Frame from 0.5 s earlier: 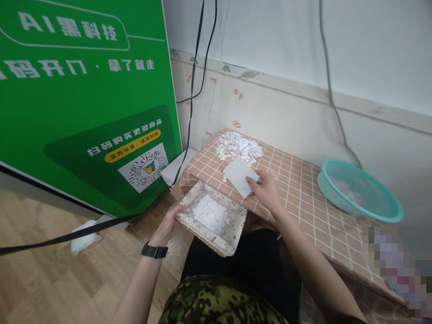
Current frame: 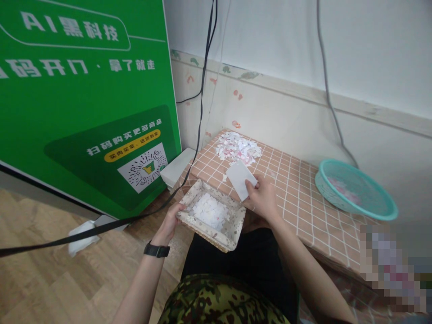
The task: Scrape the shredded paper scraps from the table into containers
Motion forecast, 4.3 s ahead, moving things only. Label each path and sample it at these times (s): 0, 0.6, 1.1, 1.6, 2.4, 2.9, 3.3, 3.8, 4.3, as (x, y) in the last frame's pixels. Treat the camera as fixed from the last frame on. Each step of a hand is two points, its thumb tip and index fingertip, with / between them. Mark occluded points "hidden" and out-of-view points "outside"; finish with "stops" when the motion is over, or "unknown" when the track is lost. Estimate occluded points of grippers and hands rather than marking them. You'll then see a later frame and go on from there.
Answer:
white scraper card: (241, 180) (238, 182) (235, 181) (231, 183) (219, 181) (221, 175) (235, 180) (259, 183) (287, 175)
square patterned basket tray: (211, 215) (211, 215) (211, 215) (211, 214) (210, 214) (211, 214) (211, 214) (216, 217) (230, 229)
left hand: (186, 205)/(191, 202) (186, 205)/(191, 202) (186, 205)/(190, 203) (186, 204)/(190, 202) (187, 204)/(191, 202) (187, 205)/(188, 205) (187, 206)/(189, 205) (191, 207)/(194, 204) (205, 215)/(207, 217)
right hand: (248, 181)/(248, 178) (245, 185)/(245, 182) (243, 187)/(242, 180) (240, 190)/(237, 184) (230, 199)/(222, 186) (223, 190)/(218, 178) (238, 197)/(233, 184) (268, 196)/(263, 184) (296, 178)/(293, 175)

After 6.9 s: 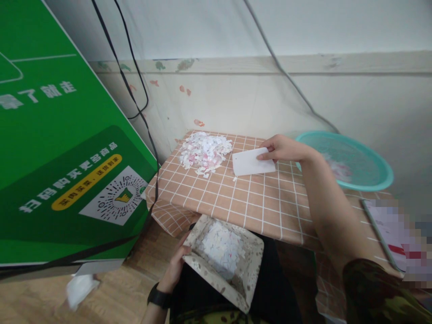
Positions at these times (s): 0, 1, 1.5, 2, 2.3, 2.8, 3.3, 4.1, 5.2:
white scraper card: (253, 162) (241, 188) (225, 228) (225, 201) (219, 181) (272, 163) (252, 159) (251, 179) (218, 157)
square patterned basket tray: (223, 259) (219, 249) (216, 250) (216, 249) (216, 248) (217, 248) (218, 249) (218, 249) (215, 252)
left hand: (189, 246)/(194, 232) (184, 241)/(190, 240) (182, 242)/(188, 236) (182, 242)/(189, 235) (183, 242)/(189, 234) (185, 242)/(190, 239) (185, 242)/(191, 239) (186, 243)/(191, 241) (179, 246)/(185, 246)
right hand: (260, 158)/(258, 159) (254, 197)/(248, 190) (243, 239)/(231, 230) (238, 220)/(229, 209) (232, 199)/(227, 191) (276, 171)/(275, 174) (259, 166)/(257, 166) (263, 182)/(258, 179) (227, 154)/(229, 157)

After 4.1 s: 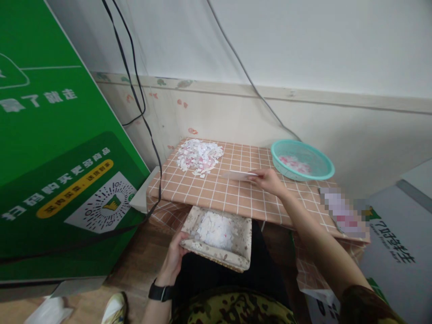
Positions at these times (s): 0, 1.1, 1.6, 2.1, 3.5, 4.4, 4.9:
white scraper card: (241, 176) (215, 159) (220, 159) (218, 159) (209, 165) (219, 166) (219, 169)
square patterned basket tray: (217, 237) (213, 242) (222, 243) (218, 244) (224, 243) stops
small clump of white paper scraps: hidden (203, 172) (203, 172) (206, 173) (201, 177) (200, 180) (199, 181)
left hand: (188, 234)/(192, 233) (180, 239)/(185, 240) (188, 243)/(194, 234) (185, 242)/(190, 237) (191, 240)/(196, 231) stops
right hand: (250, 176)/(246, 175) (221, 156)/(223, 158) (227, 155)/(230, 158) (223, 156)/(224, 158) (214, 163)/(216, 166) (224, 163)/(222, 164) (223, 164)/(221, 164)

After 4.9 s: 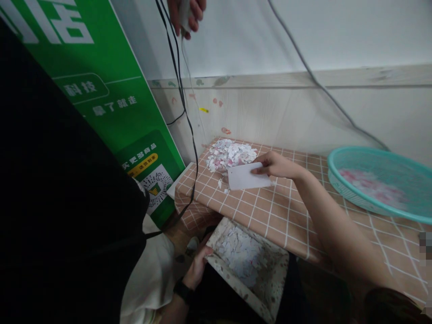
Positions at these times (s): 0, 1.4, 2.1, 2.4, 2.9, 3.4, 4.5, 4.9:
white scraper card: (248, 176) (236, 174) (228, 180) (227, 181) (226, 181) (223, 183) (223, 192) (222, 195)
square patterned basket tray: (247, 265) (247, 265) (222, 246) (221, 247) (221, 246) hidden (219, 243) (220, 243)
small clump of white paper scraps: (224, 187) (224, 191) (224, 194) (223, 194) (222, 194) (221, 196) (217, 209) (219, 210)
left hand: (211, 248)/(218, 242) (209, 247)/(214, 248) (189, 241)/(193, 240) (188, 239)/(191, 240) (187, 239)/(189, 240) unknown
right hand: (254, 171)/(252, 171) (241, 171)/(245, 174) (234, 179)/(235, 181) (234, 179)/(235, 182) (233, 181)/(232, 183) (231, 182)/(230, 184) (232, 192)/(229, 189) (230, 195)/(228, 191)

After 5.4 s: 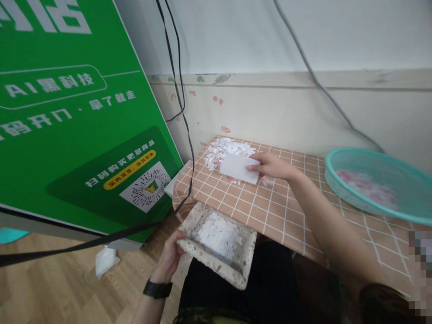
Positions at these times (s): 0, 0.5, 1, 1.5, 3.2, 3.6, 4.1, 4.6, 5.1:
white scraper card: (240, 168) (260, 169) (260, 168) (257, 172) (257, 169) (254, 174) (251, 177) (251, 174) (247, 177)
square patterned basket tray: (217, 242) (226, 247) (243, 263) (241, 264) hidden (242, 263) stops
left hand: (186, 233)/(186, 234) (195, 238)/(197, 239) (208, 249)/(213, 233) (207, 249)/(211, 233) unknown
right hand: (248, 171)/(249, 172) (265, 168)/(264, 168) (266, 168)/(264, 167) (264, 170)/(258, 168) (262, 169)/(258, 167) (260, 173)/(252, 169) (259, 174)/(250, 171) (258, 173)/(251, 169) (254, 176)/(247, 172)

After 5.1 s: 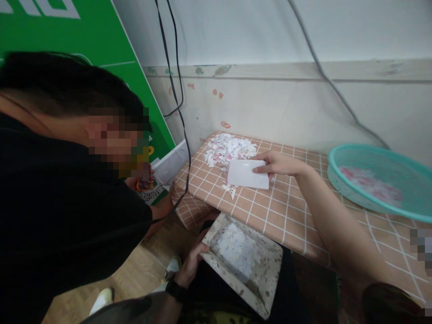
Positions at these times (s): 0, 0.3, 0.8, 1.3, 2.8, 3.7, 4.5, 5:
white scraper card: (248, 174) (248, 173) (249, 177) (245, 173) (244, 170) (239, 173) (256, 174) (254, 175)
right hand: (255, 173)/(248, 169) (255, 172)/(248, 168) (256, 175)/(248, 171) (252, 173)/(246, 170) (251, 170)/(249, 169) (246, 172)/(244, 172) (262, 173)/(253, 169) (260, 172)/(251, 168)

